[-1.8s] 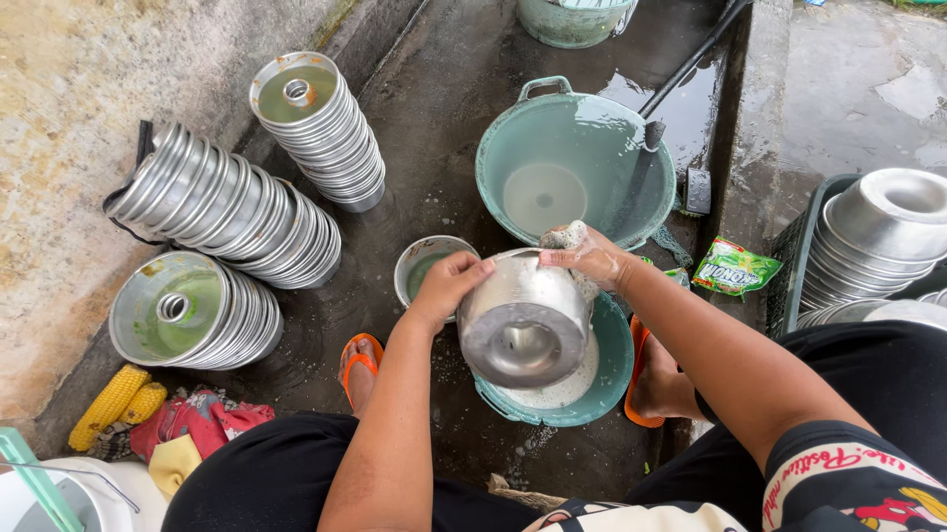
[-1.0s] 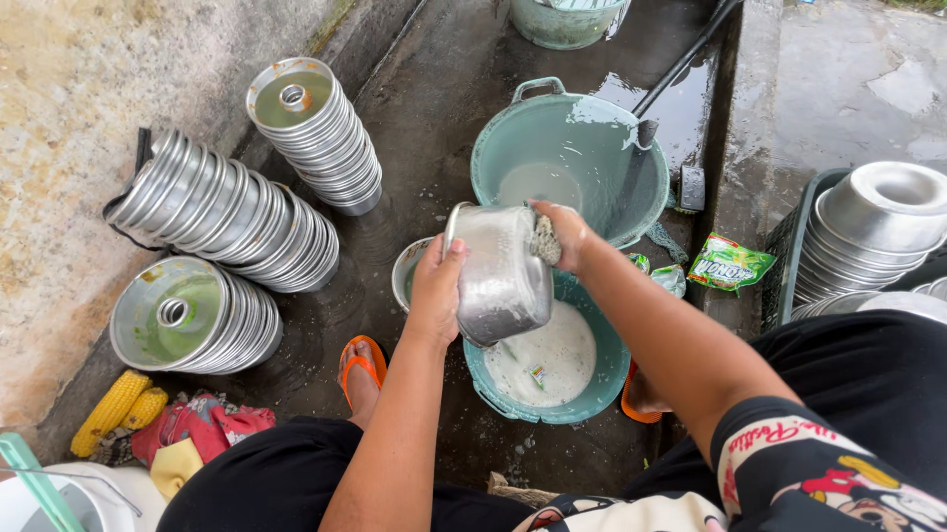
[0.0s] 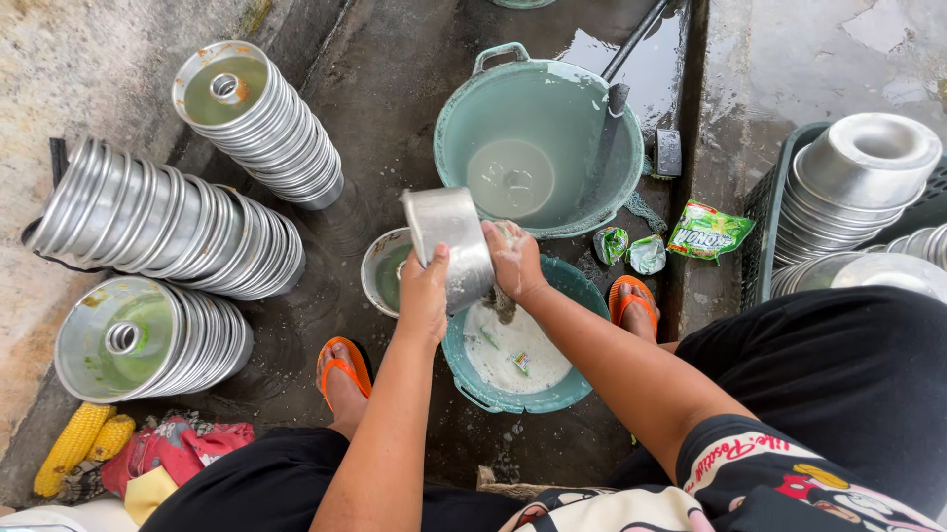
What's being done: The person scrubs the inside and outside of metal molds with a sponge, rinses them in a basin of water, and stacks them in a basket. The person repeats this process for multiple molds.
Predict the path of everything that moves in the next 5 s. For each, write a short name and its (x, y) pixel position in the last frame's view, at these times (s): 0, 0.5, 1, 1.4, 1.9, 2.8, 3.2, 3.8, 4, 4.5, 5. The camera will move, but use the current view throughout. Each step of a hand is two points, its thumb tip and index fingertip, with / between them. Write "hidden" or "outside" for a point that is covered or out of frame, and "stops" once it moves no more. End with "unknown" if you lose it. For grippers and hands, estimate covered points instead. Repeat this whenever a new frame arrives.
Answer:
aluminium ring mold: (448, 247) (489, 150) (501, 179) (495, 177) (494, 160) (500, 190) (484, 190) (488, 208) (483, 177) (518, 174) (519, 204)
aluminium ring mold: (511, 177) hidden hidden hidden hidden hidden (577, 156) (511, 159) (500, 155) (509, 152) (517, 150)
green and steel-wool scouring sponge: (503, 296) (530, 360) stops
left hand: (442, 244)/(449, 235) (514, 182)/(501, 166) (508, 212)/(507, 209) (507, 206)/(503, 194) (496, 201)/(497, 203) (523, 224)/(511, 223) (441, 179)/(453, 182) (423, 194)/(452, 194) (441, 161)/(459, 158) (527, 201)/(529, 197) (526, 240)/(520, 239)
right hand: (488, 228)/(483, 232) (550, 202)/(548, 204) (525, 192)/(529, 196) (527, 179)/(531, 192) (502, 214)/(514, 217) (552, 228)/(561, 225) (631, 122)/(614, 130) (559, 151)/(549, 152) (568, 130)/(567, 124) (543, 180)/(551, 182) (551, 183)/(555, 176)

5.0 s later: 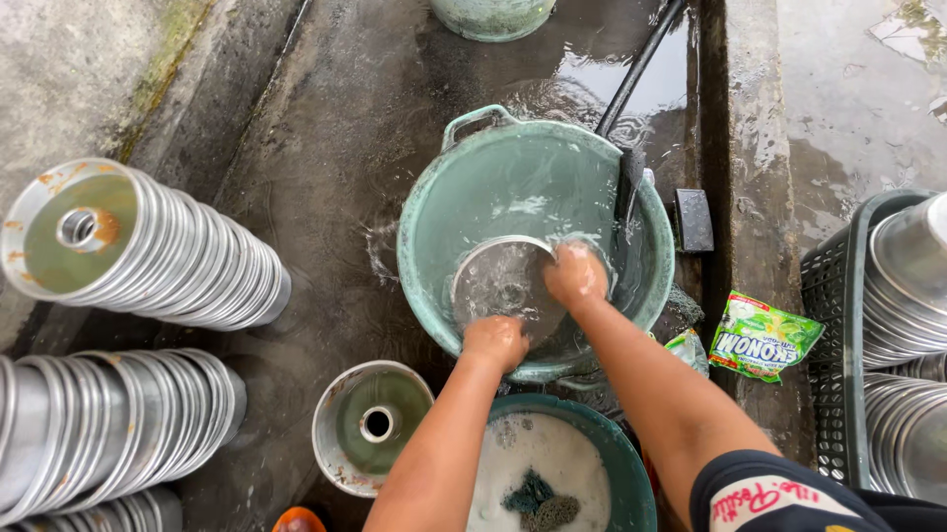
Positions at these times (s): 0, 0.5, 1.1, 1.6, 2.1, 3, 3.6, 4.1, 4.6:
aluminium ring mold: (509, 291) (517, 252) (454, 274) (233, 424) (47, 531) (854, 346) outside hidden hidden
aluminium ring mold: (504, 242) (515, 231) hidden hidden (28, 468) (818, 278) outside outside outside
stained aluminium ring mold: (374, 427) (367, 406) (376, 414) (345, 439) (264, 499) (297, 314) (645, 225) (608, 254) (377, 329)
left hand: (521, 342)/(513, 335) (327, 452)/(304, 445) (328, 444)/(330, 432) (309, 517)/(300, 494) (181, 527)/(169, 496) (258, 356)/(296, 304) (587, 258)/(665, 197) (565, 287)/(593, 213) (332, 392)/(269, 331)
right hand: (548, 264)/(553, 252) (562, 243)/(533, 193) (501, 323)/(507, 290) (305, 435)/(305, 397) (145, 461)/(134, 418) outside/(944, 279) outside outside outside

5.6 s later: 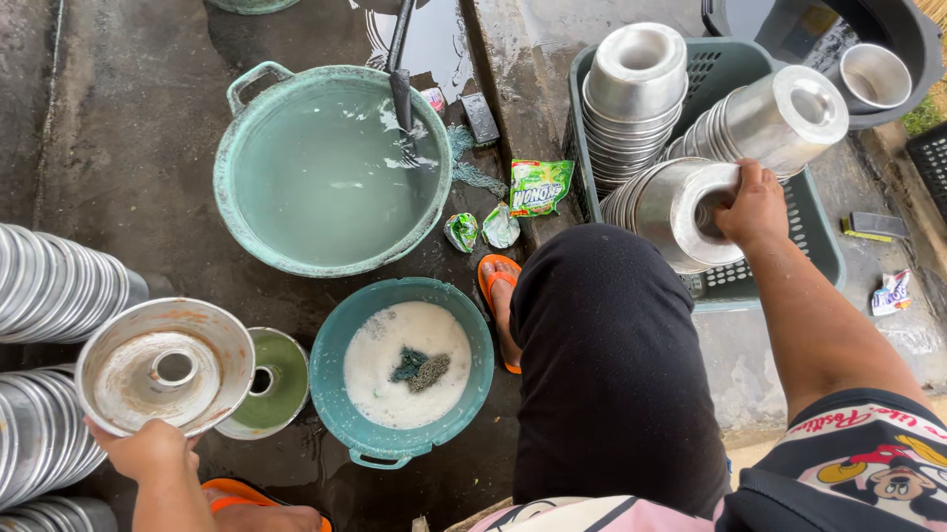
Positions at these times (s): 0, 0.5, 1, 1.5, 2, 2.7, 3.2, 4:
aluminium ring mold: (695, 213) (707, 216) (709, 217) (712, 217) (678, 214) (696, 207) (680, 225) (692, 215)
stained aluminium ring mold: (167, 368) (224, 374) (246, 382) (238, 404) stops
left hand: (165, 425)/(88, 416) (198, 431)/(179, 413) (208, 437)/(181, 433) (564, 166)/(559, 161) (677, 178)/(632, 171) (700, 163)/(658, 160) (638, 184)/(629, 186) (663, 140)/(648, 167)
right hand: (717, 213)/(742, 162) (778, 220)/(744, 222) unknown

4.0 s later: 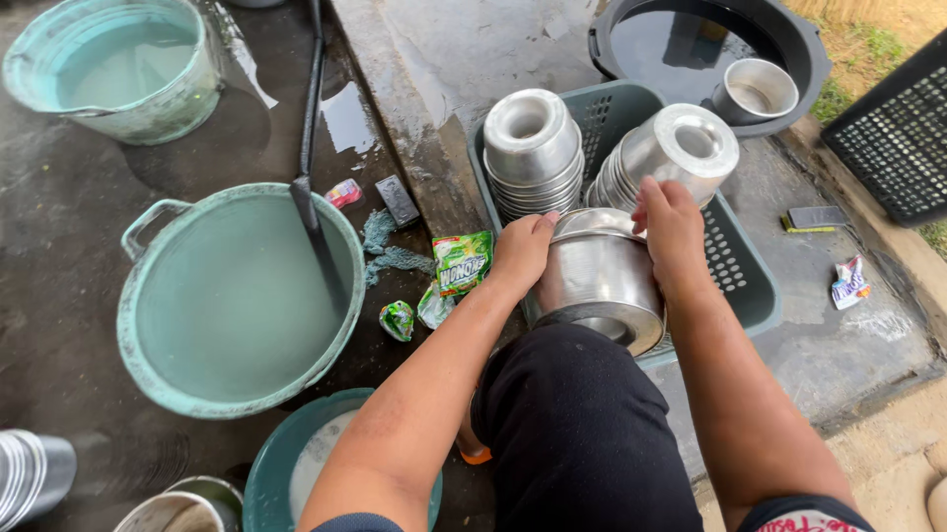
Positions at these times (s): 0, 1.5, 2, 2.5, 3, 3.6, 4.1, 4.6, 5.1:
aluminium ring mold: (598, 287) (176, 457) (186, 450) (189, 450) (201, 433) (206, 427) (184, 443) (102, 421) (297, 259)
left hand: (554, 216)/(550, 240) (86, 503)/(123, 480) (94, 494)/(131, 474) (95, 491)/(129, 475) (91, 497)/(125, 479) (99, 488)/(134, 475) (104, 475)/(134, 461) outside/(34, 469) (106, 430)/(127, 416)
right hand: (639, 191)/(635, 209) (107, 463)/(42, 455) (120, 462)/(53, 450) (126, 453)/(81, 431) (121, 375)/(114, 391) (93, 412)/(84, 411) (121, 454)/(67, 433) (65, 355)/(77, 370) (309, 216)/(315, 219)

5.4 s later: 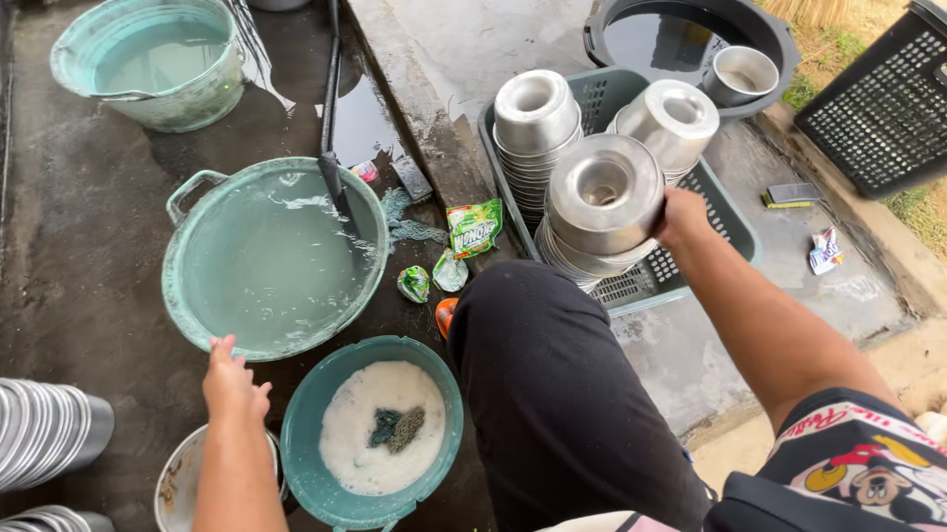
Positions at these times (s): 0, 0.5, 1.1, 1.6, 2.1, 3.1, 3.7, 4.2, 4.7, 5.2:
aluminium ring mold: (605, 195) (599, 235) stops
stained aluminium ring mold: (212, 480) (212, 480) (208, 472) (204, 458) (103, 481) (160, 448) (217, 453) (264, 462) (258, 448) (246, 440)
green and steel-wool scouring sponge: (395, 429) (395, 429) (395, 429) (395, 429) (394, 440) (405, 457) (264, 460) (251, 418) (237, 413) (231, 481)
left hand: (213, 339)/(228, 335) (178, 392)/(182, 387) (223, 515)/(207, 519) (203, 498)/(198, 509) (165, 477)/(49, 526) (143, 479)/(119, 509) (216, 473)/(155, 482) (221, 500)/(197, 465) (242, 474)/(197, 448) (216, 469)/(178, 462)
right hand: (656, 180)/(641, 174) (715, 145)/(716, 137) (266, 436)/(247, 413) (253, 413)/(255, 402) (424, 450)/(408, 442) (397, 451)/(397, 460) (265, 405)/(252, 427) (322, 423)/(325, 410) (310, 410)/(295, 406) (264, 499)/(229, 481)

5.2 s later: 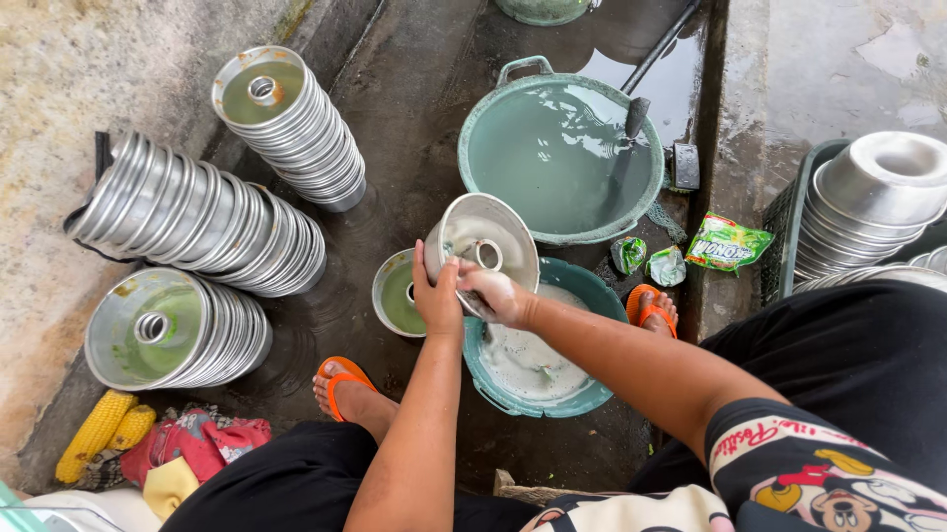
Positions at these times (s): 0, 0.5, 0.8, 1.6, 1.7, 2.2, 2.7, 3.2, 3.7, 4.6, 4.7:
stained aluminium ring mold: (482, 254) (491, 259) (478, 259) (529, 308) (521, 291) (498, 269) (516, 304) (510, 272) (501, 258) (502, 276) (502, 281)
green and steel-wool scouring sponge: (465, 273) (479, 289) (487, 296) (491, 283) (491, 261) (471, 268) (500, 267) (483, 277) (472, 255) (510, 306) (492, 315)
left hand: (448, 260)/(419, 240) (462, 266)/(429, 254) (445, 267)/(419, 253) (482, 282)/(489, 258) (482, 282)/(480, 249) (475, 278)/(447, 245) (469, 282)/(465, 256) (465, 272)/(451, 248) (465, 283)/(435, 247) (474, 275)/(457, 240) (479, 274)/(460, 242)
right hand: (459, 306)/(440, 277) (483, 311)/(470, 290) (501, 318)/(488, 307) (531, 276)/(514, 280) (528, 273)/(507, 272) (463, 292)/(451, 280) (532, 282)/(525, 277) (475, 301)/(459, 290) (458, 276)/(440, 261) (518, 317)/(508, 310) (495, 333)/(482, 331)

